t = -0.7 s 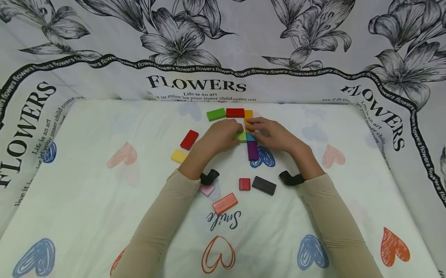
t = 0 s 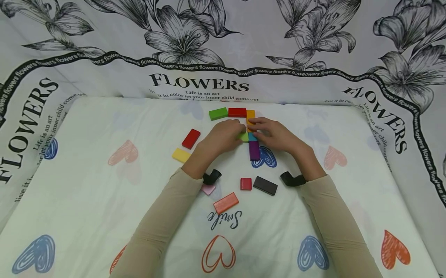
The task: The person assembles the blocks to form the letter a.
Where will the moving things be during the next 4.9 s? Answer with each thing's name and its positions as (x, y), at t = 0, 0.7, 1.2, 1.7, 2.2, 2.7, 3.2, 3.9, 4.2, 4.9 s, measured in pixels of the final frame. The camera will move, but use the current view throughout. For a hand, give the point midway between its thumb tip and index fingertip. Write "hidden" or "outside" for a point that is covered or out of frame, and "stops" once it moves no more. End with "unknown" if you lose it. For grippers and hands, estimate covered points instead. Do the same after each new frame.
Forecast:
red rectangular block: (191, 139) (191, 139) (191, 139) (191, 139) (191, 139) (191, 139) (191, 138) (193, 137) (197, 137) (215, 139)
left hand: (239, 138) (239, 139) (239, 139) (239, 135) (214, 127) (185, 128) (185, 135) (189, 138) (193, 136) (212, 138)

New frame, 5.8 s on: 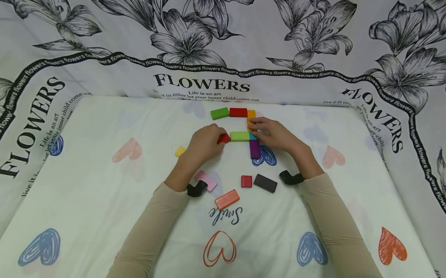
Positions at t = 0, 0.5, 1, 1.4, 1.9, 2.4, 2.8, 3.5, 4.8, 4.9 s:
yellow rectangular block: (180, 152) (180, 152) (180, 152) (180, 152) (180, 152) (180, 152) (180, 152) hidden (189, 155) (188, 155)
left hand: (220, 140) (219, 139) (218, 141) (219, 140) (219, 141) (214, 131) (211, 128) (199, 143) (179, 158) (179, 157)

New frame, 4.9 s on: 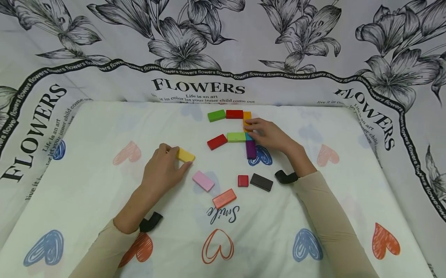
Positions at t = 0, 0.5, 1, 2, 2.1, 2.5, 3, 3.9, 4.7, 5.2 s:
yellow rectangular block: (185, 155) (186, 156) (185, 156) (205, 155) stops
left hand: (177, 159) (178, 158) (179, 159) (201, 159) (203, 160) (204, 160) (204, 160) (205, 159) (197, 164) (200, 183)

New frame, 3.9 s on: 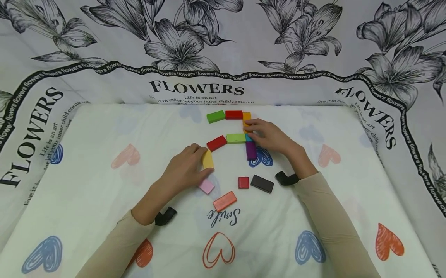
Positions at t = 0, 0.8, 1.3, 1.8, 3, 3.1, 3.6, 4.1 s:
pink rectangular block: (206, 185) (206, 185) (206, 186) (209, 187) (226, 178) stops
left hand: (204, 162) (196, 167) (199, 187) (204, 190) (222, 183) stops

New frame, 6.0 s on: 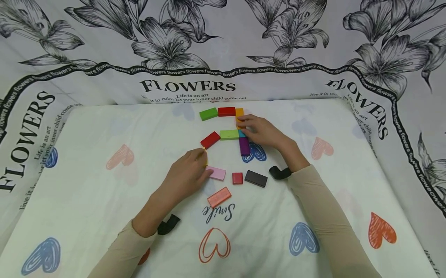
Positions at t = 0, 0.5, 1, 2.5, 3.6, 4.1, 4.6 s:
black rectangular block: (256, 178) (256, 178) (256, 178) (256, 178) (254, 178) (255, 177) (257, 168)

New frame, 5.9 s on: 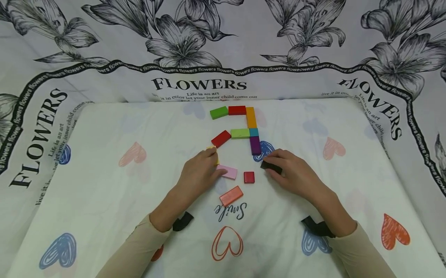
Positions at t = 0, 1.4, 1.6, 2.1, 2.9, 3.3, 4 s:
small red square block: (249, 177) (248, 177) (250, 172) (254, 162) stops
right hand: (260, 169) (242, 182) (243, 177) (249, 167) (251, 165) stops

